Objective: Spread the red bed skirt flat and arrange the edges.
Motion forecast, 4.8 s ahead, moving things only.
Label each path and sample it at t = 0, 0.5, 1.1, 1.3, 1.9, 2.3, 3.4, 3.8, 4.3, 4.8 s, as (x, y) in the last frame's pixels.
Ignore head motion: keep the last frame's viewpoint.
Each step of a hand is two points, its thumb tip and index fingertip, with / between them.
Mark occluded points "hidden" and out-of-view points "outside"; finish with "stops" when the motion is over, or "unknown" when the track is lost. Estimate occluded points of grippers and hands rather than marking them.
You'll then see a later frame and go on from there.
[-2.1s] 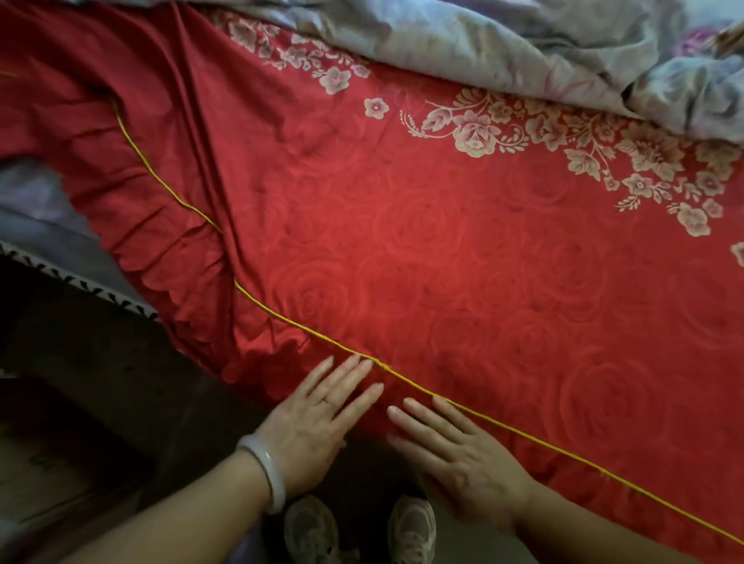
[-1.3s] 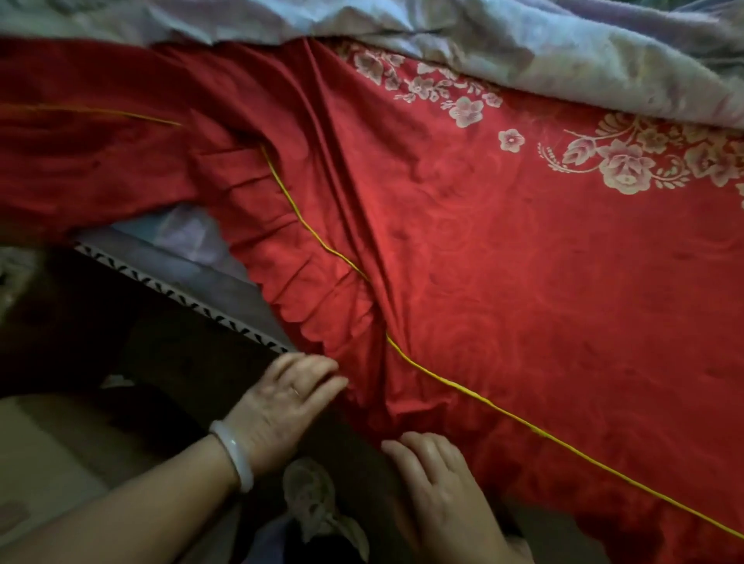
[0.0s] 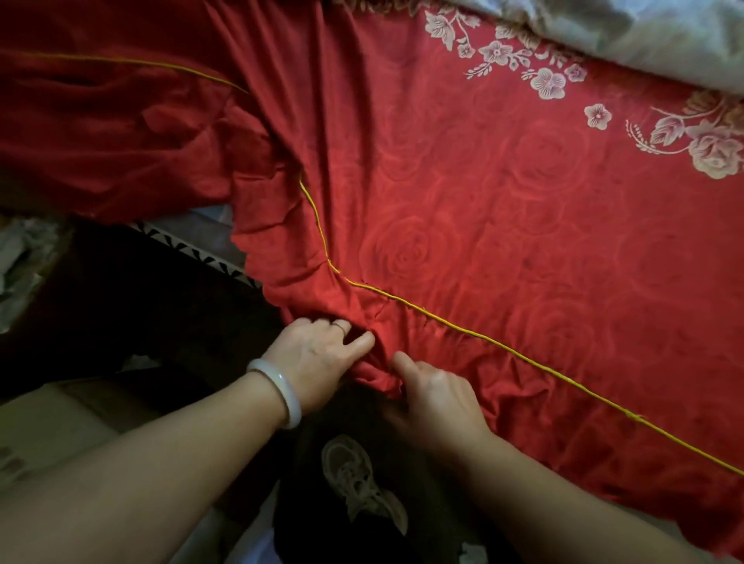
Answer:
red bed skirt with yellow piping: (430, 209) (437, 216) (430, 223) (429, 228) (417, 221) (420, 220) (312, 154) (317, 135) (286, 105) (255, 140)
left hand: (342, 389)/(358, 341) (353, 362)/(359, 361) (344, 415)/(365, 339) (371, 380)/(372, 335) (311, 417)/(323, 401) (335, 420)/(351, 399) (195, 253)/(219, 237) (229, 264)/(241, 208) (170, 214)/(177, 221) (134, 288)/(155, 259)
right hand: (375, 397)/(387, 357) (392, 446)/(392, 429) (407, 398)/(390, 407) (395, 403)/(392, 413) (386, 441)/(382, 434) (407, 424)/(381, 415) (205, 286)/(205, 256) (255, 273)/(274, 228) (254, 243)/(234, 238) (219, 315)/(212, 302)

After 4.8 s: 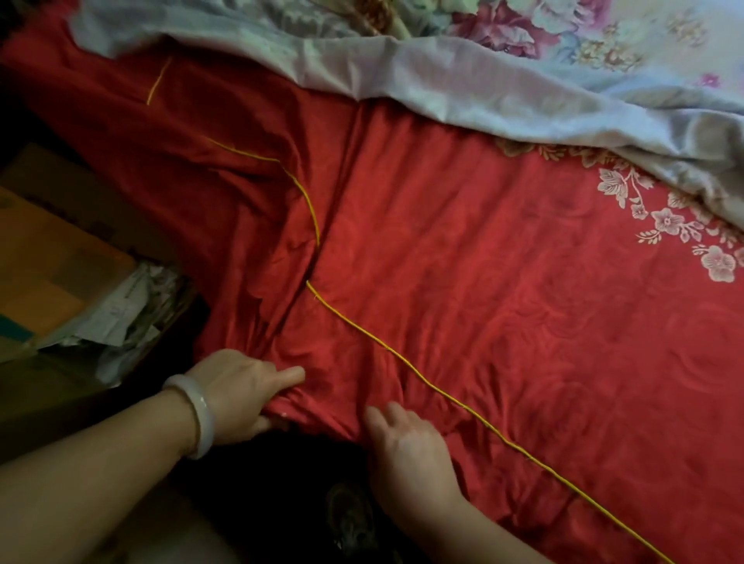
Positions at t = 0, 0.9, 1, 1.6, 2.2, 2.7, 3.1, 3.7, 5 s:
red bed skirt with yellow piping: (453, 291) (457, 296) (455, 294) (469, 274) (402, 209) (369, 219) (361, 207) (333, 232) (282, 178)
left hand: (296, 411)/(310, 372) (345, 447)/(350, 432) (361, 440)/(370, 420) (302, 366)/(316, 357) (196, 304)/(230, 265) (222, 256)/(256, 208) (207, 257)/(232, 244) (165, 327)/(197, 297) (113, 219)/(141, 174)
right hand: (374, 457)/(368, 440) (375, 479)/(364, 471) (410, 455)/(391, 425) (379, 429)/(357, 424) (271, 295)/(254, 271) (250, 287)/(254, 264) (225, 259)/(229, 261) (245, 364)/(238, 343) (131, 247)/(159, 205)

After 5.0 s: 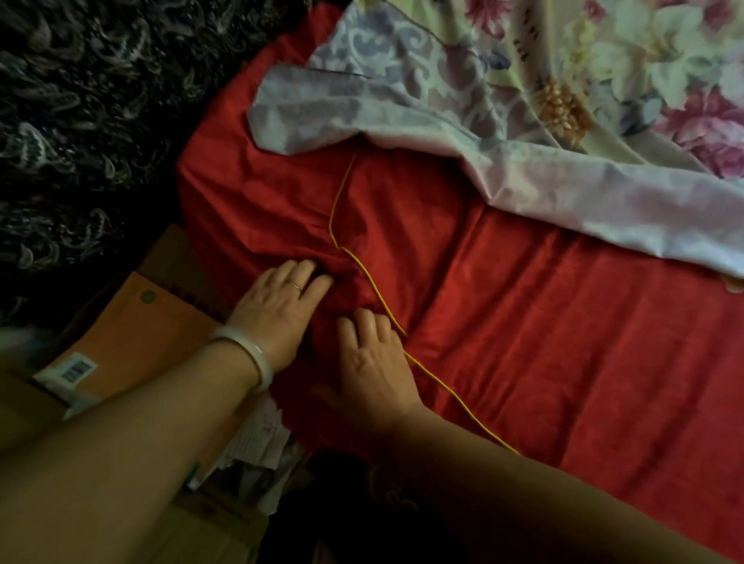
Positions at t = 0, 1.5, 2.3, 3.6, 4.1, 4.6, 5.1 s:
red bed skirt with yellow piping: (500, 326) (455, 290) (364, 220) (253, 252) (273, 258) (276, 251) (302, 261)
left hand: (287, 342)/(316, 289) (269, 322)/(275, 309) (190, 226)/(180, 221) (113, 201)/(119, 198) (181, 215)/(183, 218) (186, 215)/(188, 228) (224, 219)/(229, 237)
right hand: (319, 386)/(342, 333) (343, 405)/(326, 389) (240, 216)/(248, 217) (186, 110)/(176, 114) (173, 112)/(178, 123) (203, 111)/(203, 120) (190, 135)/(179, 126)

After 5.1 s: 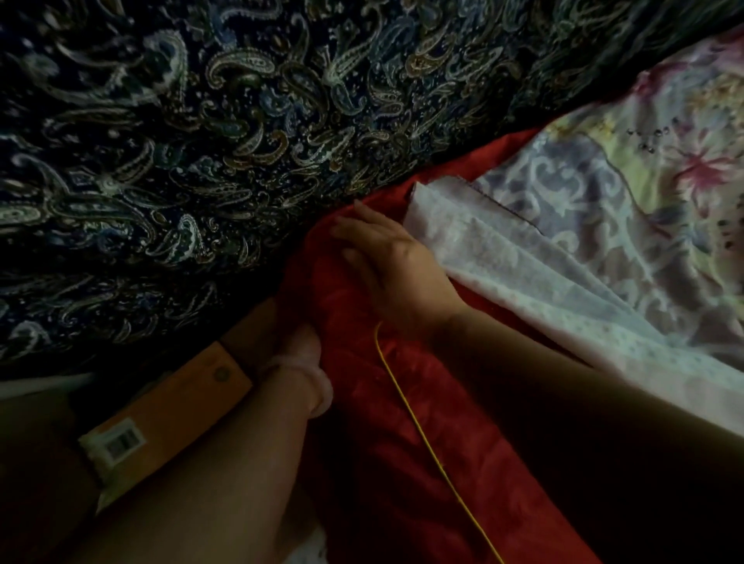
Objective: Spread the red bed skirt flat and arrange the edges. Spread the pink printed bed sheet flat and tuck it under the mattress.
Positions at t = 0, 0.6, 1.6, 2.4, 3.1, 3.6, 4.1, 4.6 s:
red bed skirt with yellow piping: (418, 419) (438, 429) (388, 522) stops
pink floral printed bed sheet: (628, 233) (628, 233) (628, 233) (711, 284) (685, 288) (644, 297) (617, 299) (612, 299)
left hand: (329, 311)/(323, 321) (279, 335)/(275, 327) (468, 313)/(494, 271) (509, 286)/(535, 272) (439, 328)/(429, 332) (359, 348)/(354, 356) (313, 289)/(335, 273) (296, 259)/(304, 240)
right hand: (347, 249)/(334, 227) (423, 333)/(408, 287) (558, 352)/(557, 300) (632, 358)/(661, 367) (517, 467)/(511, 442) (438, 493)/(458, 493) (368, 437)/(394, 454) (355, 397)/(376, 413)

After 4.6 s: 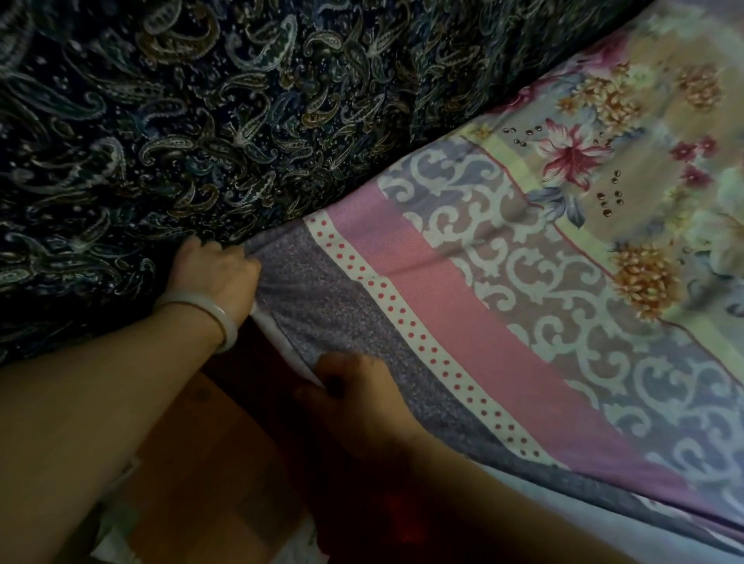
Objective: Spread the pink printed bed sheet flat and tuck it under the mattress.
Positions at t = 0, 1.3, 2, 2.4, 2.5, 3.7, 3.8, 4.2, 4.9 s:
pink floral printed bed sheet: (558, 279) (507, 270) (521, 252) (556, 249) (563, 254) (662, 311) (674, 332) outside outside
left hand: (247, 282)/(252, 266) (244, 303)/(236, 305) (350, 240)/(328, 249) (413, 225)/(402, 191) (403, 226)/(378, 200) (414, 285)/(375, 248) (438, 338)/(405, 299) outside/(551, 537) outside
right hand: (303, 387)/(321, 397) (355, 327)/(363, 285) (385, 284)/(399, 243) (459, 225)/(478, 197) (468, 219)/(490, 194) (517, 390)/(490, 356) (556, 431)/(522, 401) outside/(610, 525) outside

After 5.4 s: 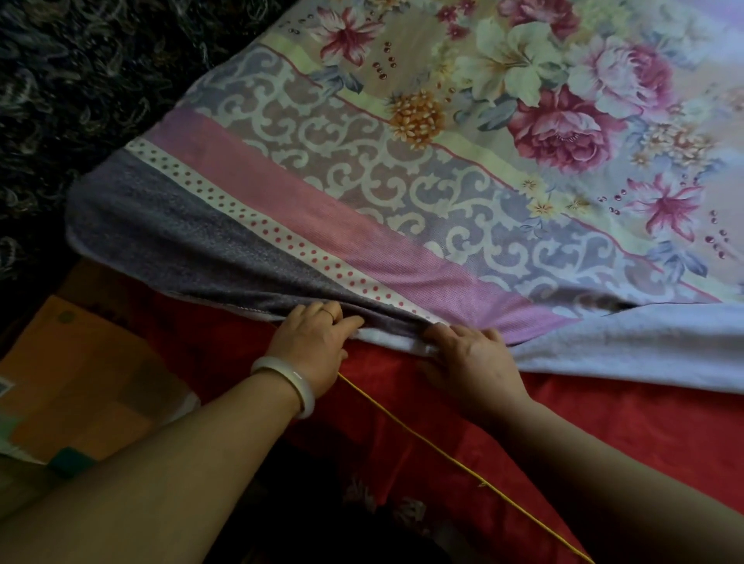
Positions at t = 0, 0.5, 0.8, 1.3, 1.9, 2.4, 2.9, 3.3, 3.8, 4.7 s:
pink floral printed bed sheet: (465, 180) (466, 185) (466, 189) (453, 223) (441, 236) (418, 232) (450, 223) (526, 252) (606, 299) (612, 379)
left hand: (348, 348)/(360, 311) (330, 370)/(344, 370) (316, 395)/(333, 395) (271, 452)/(305, 435) (336, 346)/(331, 333) (298, 402)/(261, 396) (370, 412)/(346, 408) (516, 516)/(513, 490) (552, 524)/(546, 500) (534, 554)/(534, 544)
right hand: (422, 360)/(434, 348) (427, 383)/(429, 362) (419, 388)/(418, 378) (426, 505)/(438, 512) (367, 360)/(374, 370) (351, 457)/(327, 419) (362, 424)/(369, 373) (545, 451)/(543, 448) (647, 505)/(648, 494) outside

